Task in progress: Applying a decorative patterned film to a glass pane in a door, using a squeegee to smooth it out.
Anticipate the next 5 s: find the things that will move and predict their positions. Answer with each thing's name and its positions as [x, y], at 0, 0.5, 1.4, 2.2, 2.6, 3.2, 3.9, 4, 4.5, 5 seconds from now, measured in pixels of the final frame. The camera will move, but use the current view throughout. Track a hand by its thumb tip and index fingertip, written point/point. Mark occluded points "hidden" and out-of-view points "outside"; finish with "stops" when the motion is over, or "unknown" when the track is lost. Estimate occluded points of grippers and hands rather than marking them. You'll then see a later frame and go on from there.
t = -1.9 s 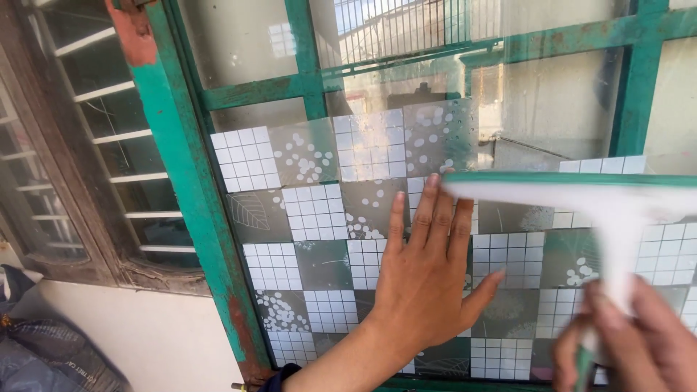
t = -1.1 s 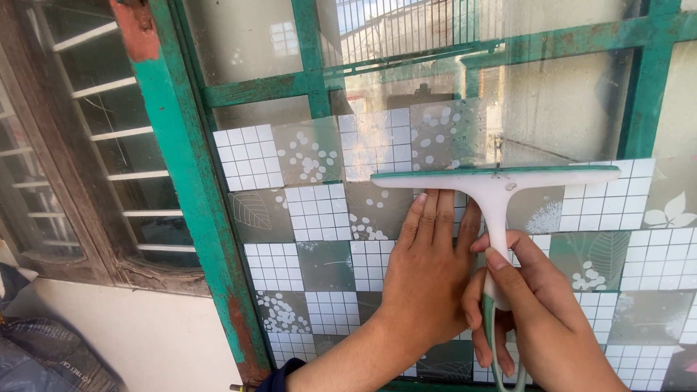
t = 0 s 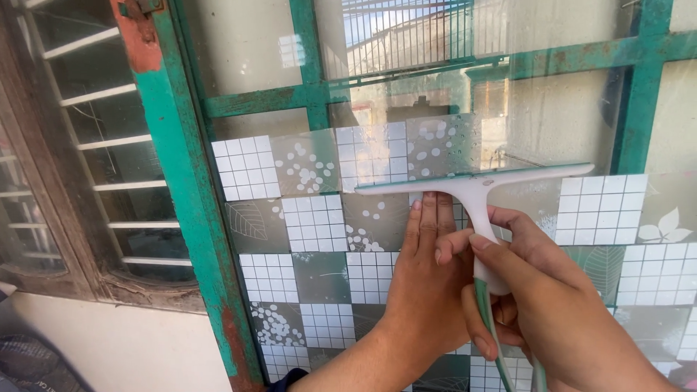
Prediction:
white and green squeegee: [475, 205] [477, 203] [474, 193] [471, 173] [469, 164] [463, 150] [456, 134] [456, 132] [572, 30] [614, 32]
left hand: [498, 285]/[470, 223] [514, 301]/[481, 213] [500, 287]/[475, 205] [506, 260]/[494, 252] [504, 260]/[495, 234] [507, 254]/[490, 246] [515, 250]/[494, 213] [518, 251]/[499, 209] [525, 251]/[461, 222] [469, 270]/[433, 211]
right hand: [477, 237]/[467, 229] [478, 227]/[471, 211] [472, 219]/[478, 203] [473, 188]/[473, 176] [473, 181]/[478, 172] [469, 167]/[479, 161] [466, 145]/[476, 144] [464, 143]/[476, 141] [559, 49]/[534, 57] [607, 51]/[577, 87]

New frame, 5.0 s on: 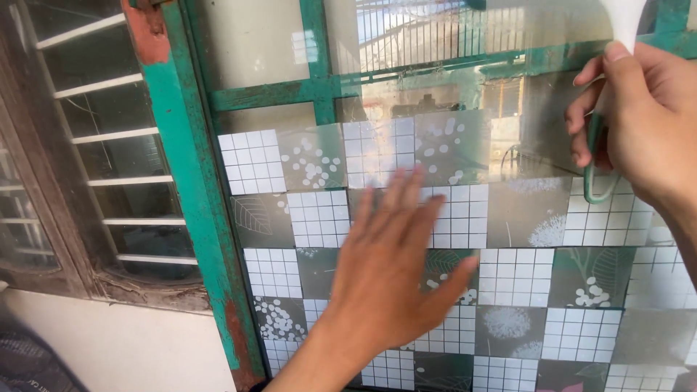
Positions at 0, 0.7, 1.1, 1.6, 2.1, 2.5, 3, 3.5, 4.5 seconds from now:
white and green squeegee: [625, 24] [616, 36] [618, 36] [618, 33] [620, 30] [622, 36] [619, 76] [478, 194] [470, 147]
left hand: [475, 260]/[439, 202] [431, 253]/[379, 186] [436, 252]/[381, 186] [439, 253]/[385, 185] [440, 254]/[386, 186] [470, 262]/[418, 185] [504, 252]/[440, 179] [470, 266]/[441, 182] [481, 255]/[452, 177]
right hand: [617, 43]/[586, 80] [611, 59]/[581, 93] [611, 54]/[583, 89] [610, 53]/[583, 92] [611, 53]/[584, 95] [614, 51]/[586, 94] [597, 110]/[571, 152] [472, 219]/[459, 250] [458, 161]/[447, 191]

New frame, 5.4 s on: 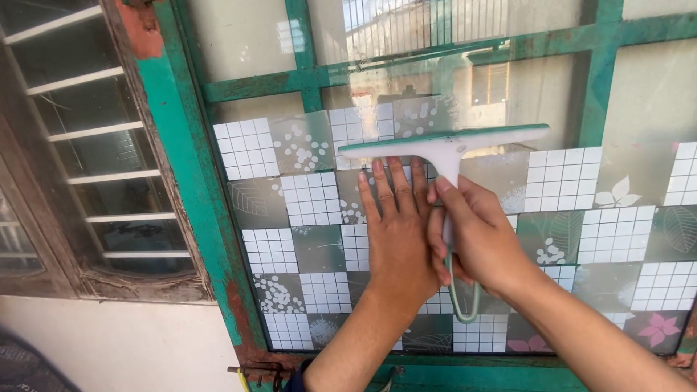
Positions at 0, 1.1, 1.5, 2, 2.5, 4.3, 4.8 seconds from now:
white and green squeegee: [448, 166] [439, 158] [440, 144] [437, 130] [431, 119] outside hidden
left hand: [466, 256]/[429, 167] [450, 241]/[426, 169] [465, 232]/[430, 161] [456, 220]/[427, 158] [452, 214]/[430, 167] outside outside
right hand: [440, 178]/[433, 205] [429, 160]/[410, 175] [429, 148]/[408, 163] [425, 129]/[406, 146] [420, 118]/[402, 136] outside unknown

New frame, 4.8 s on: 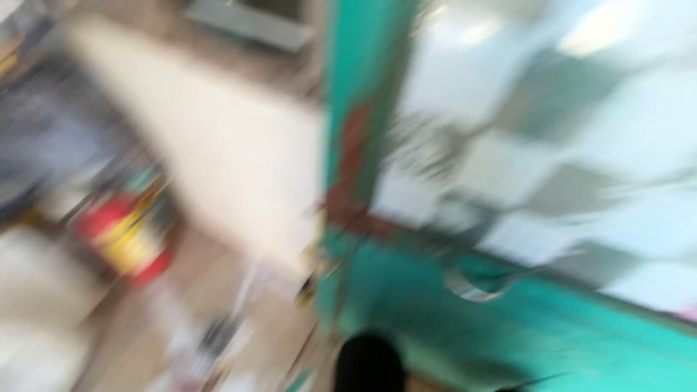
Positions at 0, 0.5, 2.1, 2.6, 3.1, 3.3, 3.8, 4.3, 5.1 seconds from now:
white grid-patterned film square: outside outside outside [219, 379] [220, 365] [224, 355] [264, 297] [394, 344] outside
translucent film square with white dots: hidden hidden hidden hidden hidden hidden [241, 296] [353, 326] [413, 378]
left hand: [265, 346]/[265, 338] [254, 340]/[255, 323] outside [218, 389]/outside [218, 375]/[222, 380] [221, 365]/[226, 374] [254, 316]/[254, 331] [370, 361]/[366, 356] [404, 388]/outside

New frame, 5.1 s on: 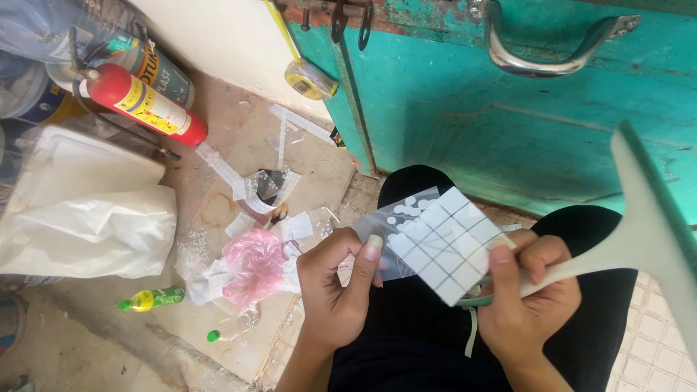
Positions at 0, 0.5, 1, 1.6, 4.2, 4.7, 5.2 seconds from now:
white and green squeegee: [604, 256] [526, 236] [457, 230] [454, 227] hidden [673, 303] [663, 376]
white grid-patterned film square: [452, 245] [436, 238] [397, 246] [395, 247] hidden outside outside
translucent film square with white dots: [390, 226] [344, 227] [275, 183] hidden hidden hidden hidden
spray bottle with blue liquid: hidden hidden hidden hidden hidden outside [567, 391]
left hand: [375, 242]/[378, 275] [308, 242]/[332, 274] [262, 201]/[277, 214] [269, 238]/[261, 237] unknown
right hand: [499, 251]/[520, 282] [468, 242]/[476, 265] [419, 250]/[435, 266] [419, 248]/[433, 266] unknown

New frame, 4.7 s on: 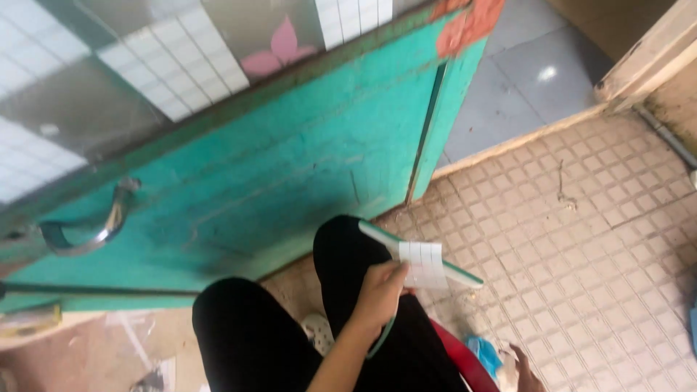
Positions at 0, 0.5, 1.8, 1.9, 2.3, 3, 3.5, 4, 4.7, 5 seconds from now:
white and green squeegee: [399, 259] [432, 312] [438, 281] stops
white grid-patterned film square: [421, 265] [458, 292] [464, 290] [466, 289] [467, 289] stops
spray bottle with blue liquid: [490, 359] [472, 341] [512, 377] [510, 374] [509, 370] [510, 372] [510, 362] [509, 365] [509, 362] [495, 362]
left hand: [408, 264]/[422, 271] [445, 294]/[453, 299] [451, 294]/[452, 296] stops
right hand: [508, 369]/[511, 340] [467, 359]/[474, 326] [497, 353]/[507, 375] [491, 348]/[498, 364] [492, 349]/[489, 346] [492, 345]/[505, 367] [496, 334]/[509, 366] [495, 337]/[511, 363] [497, 335]/[512, 365] [479, 336]/[500, 365]

